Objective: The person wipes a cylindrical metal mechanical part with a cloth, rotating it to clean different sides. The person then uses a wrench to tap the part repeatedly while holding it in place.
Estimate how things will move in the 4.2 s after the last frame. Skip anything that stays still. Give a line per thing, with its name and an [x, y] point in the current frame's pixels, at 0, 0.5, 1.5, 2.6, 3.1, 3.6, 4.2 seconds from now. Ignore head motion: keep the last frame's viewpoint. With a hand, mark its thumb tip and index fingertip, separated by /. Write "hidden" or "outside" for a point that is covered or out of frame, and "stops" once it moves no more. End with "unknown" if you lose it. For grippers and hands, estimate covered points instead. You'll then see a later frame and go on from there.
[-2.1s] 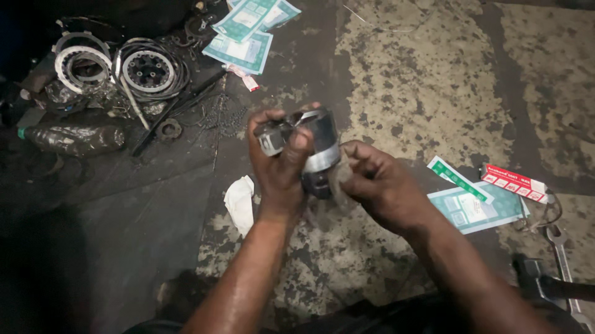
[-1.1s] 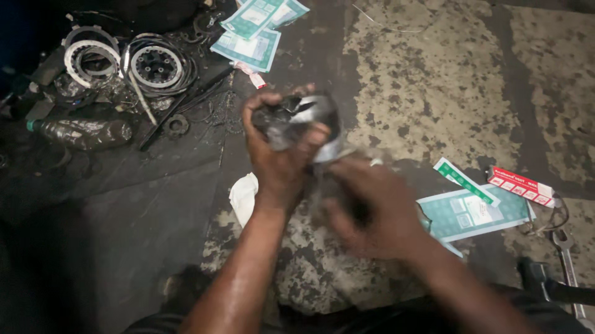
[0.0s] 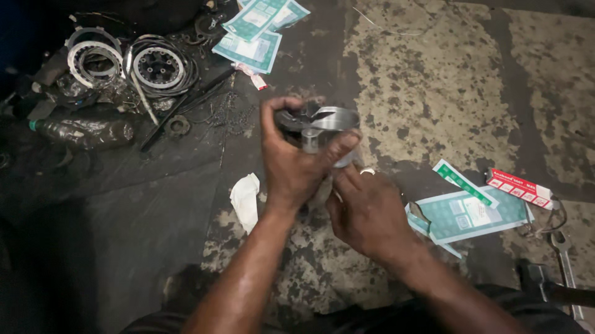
black and silver metal housing: [321, 130] [318, 134] [309, 131] [313, 134] [294, 128] [323, 146] [328, 145]
dirty grey-brown cloth: [321, 197] [315, 198] [317, 196] [328, 190] [318, 192] [356, 185] [325, 205]
left hand: [349, 138]/[300, 102] [311, 108]/[280, 104] [317, 117]/[281, 100] [291, 122]/[275, 95] [274, 113]/[259, 89] [296, 123]/[306, 102] [303, 125]/[304, 103]
right hand: [328, 198]/[330, 179] [329, 197]/[325, 166] [329, 218]/[325, 207] [329, 208]/[362, 204] [335, 223]/[333, 191] [382, 244]/[371, 239] [349, 242]/[361, 235]

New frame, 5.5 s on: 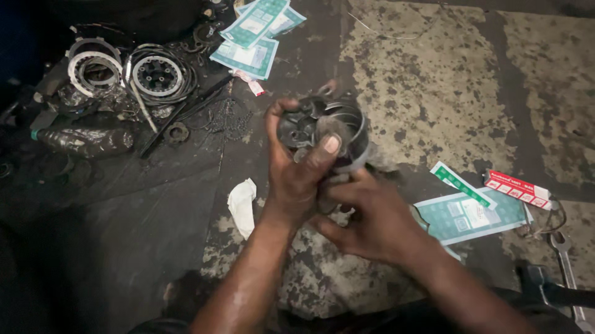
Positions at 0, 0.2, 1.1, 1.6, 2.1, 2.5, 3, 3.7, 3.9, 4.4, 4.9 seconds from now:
black and silver metal housing: [327, 132] [337, 129] [335, 141] [326, 140] [322, 149] [328, 140] [320, 150] [328, 142] [334, 144] [318, 150] [331, 143]
dirty grey-brown cloth: [330, 190] [336, 203] [328, 190] [358, 167] [348, 193] [348, 180] [353, 210] [365, 190] [367, 194] [353, 199] [366, 172]
left hand: [334, 146]/[298, 96] [353, 145]/[304, 99] [330, 135]/[317, 109] [332, 120]/[310, 106] [308, 150]/[314, 98] [334, 131]/[314, 109] [294, 155]/[331, 101] [303, 146]/[315, 115] [309, 155]/[312, 124] [295, 118]/[302, 108] [298, 136]/[305, 103]
right hand: [320, 224]/[328, 212] [322, 214]/[332, 196] [326, 219]/[347, 219] [306, 223]/[327, 213] [407, 239]/[381, 234] [314, 227]/[317, 203] [400, 244]/[383, 264] [336, 241]/[342, 245] [337, 224]/[336, 216] [328, 245]/[350, 243] [333, 214]/[346, 214]

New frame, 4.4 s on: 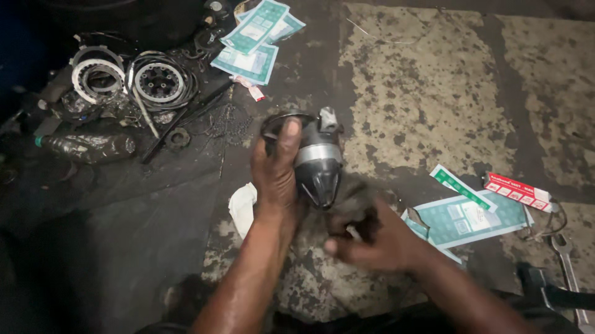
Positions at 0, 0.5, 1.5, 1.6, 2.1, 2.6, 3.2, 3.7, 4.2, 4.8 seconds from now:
black and silver metal housing: [316, 156] [329, 148] [266, 156] [300, 181] [305, 177] [301, 176] [318, 173] [312, 187] [334, 213] [288, 152]
dirty grey-brown cloth: [351, 204] [365, 176] [351, 174] [370, 166] [368, 192] [323, 171] [352, 175] [340, 168] [353, 188] [326, 211]
left hand: [293, 125]/[301, 114] [297, 143]/[304, 110] [224, 121]/[274, 89] [273, 150]/[319, 128] [285, 140]/[316, 127] [288, 130]/[322, 124] [299, 134]/[329, 115] [303, 137]/[334, 114] [326, 162]/[361, 179] [244, 126]/[295, 116]
right hand: [327, 249]/[349, 247] [332, 219]/[345, 219] [409, 162]/[402, 159] [415, 162]/[399, 146] [413, 192]/[418, 200] [330, 229]/[323, 181] [360, 189]/[365, 181] [340, 199]/[337, 157] [342, 192]/[337, 175] [360, 185]/[359, 183]

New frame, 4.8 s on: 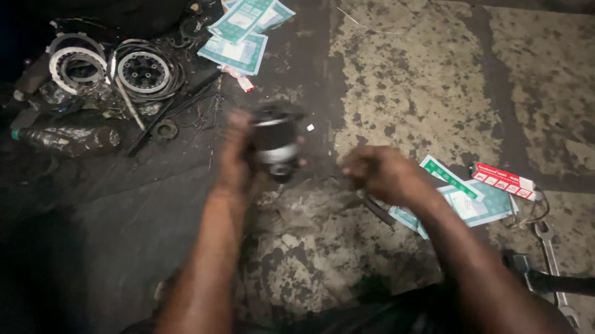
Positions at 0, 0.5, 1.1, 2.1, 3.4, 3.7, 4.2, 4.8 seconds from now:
black and silver metal housing: [276, 141] [314, 149] [321, 168] [315, 161] [302, 167] [288, 164] [287, 165] [282, 163]
dirty grey-brown cloth: [316, 202] [350, 177] [354, 172] [345, 199] [295, 213] stops
silver open-end wrench: [553, 266] [553, 266] [553, 266] [553, 266] hidden [415, 215] [351, 181] [340, 180]
left hand: [229, 114]/[283, 105] [316, 184]/[320, 99] [288, 129]/[318, 129] [324, 190]/[299, 138] [312, 196]/[284, 162] [300, 188]/[269, 157] [299, 190]/[264, 160] [298, 187]/[264, 155]
right hand: [350, 175]/[349, 174] [371, 147]/[368, 147] [372, 143]/[358, 148] [347, 174]/[352, 169] outside [419, 212]/[428, 196] [352, 186]/[352, 193] [343, 184]/[349, 189]

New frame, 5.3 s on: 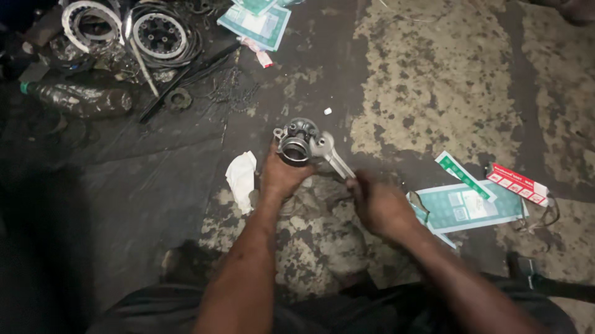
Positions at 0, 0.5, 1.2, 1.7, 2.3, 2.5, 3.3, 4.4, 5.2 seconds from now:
black and silver metal housing: [297, 143] [300, 141] [298, 141] [300, 139] [300, 141] [301, 140] [314, 148] [298, 140] [296, 139]
silver open-end wrench: [353, 180] [357, 175] [355, 170] [358, 165] [360, 168] [374, 146] [362, 167] [359, 169] [357, 173]
left hand: [315, 166]/[282, 134] [312, 167]/[283, 133] [307, 167]/[283, 131] [309, 169]/[284, 133] [310, 167]/[290, 134] [308, 166]/[286, 137] [323, 170]/[299, 128] [309, 163]/[287, 127] [308, 163]/[288, 125]
right hand: [352, 176]/[354, 174] [353, 170]/[358, 175] [355, 168]/[361, 172] [353, 161]/[358, 169] [359, 160]/[364, 165] [367, 153]/[371, 157] [358, 165]/[360, 169] [358, 171]/[364, 171] [353, 173]/[360, 174]

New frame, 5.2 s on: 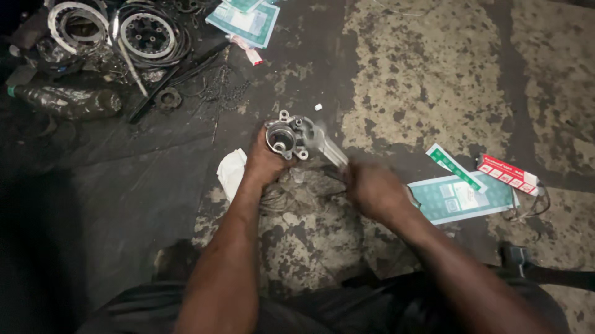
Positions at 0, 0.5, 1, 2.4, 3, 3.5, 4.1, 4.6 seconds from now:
silver open-end wrench: [347, 168] [356, 147] [349, 158] [351, 167] [363, 149] [340, 170] [357, 162] [361, 158]
right hand: [344, 168]/[351, 169] [351, 154]/[357, 157] [348, 156]/[352, 160] [351, 164]/[356, 168] [361, 146]/[363, 164] [334, 170]/[337, 178] [356, 161]/[356, 151] [361, 167]/[357, 159]

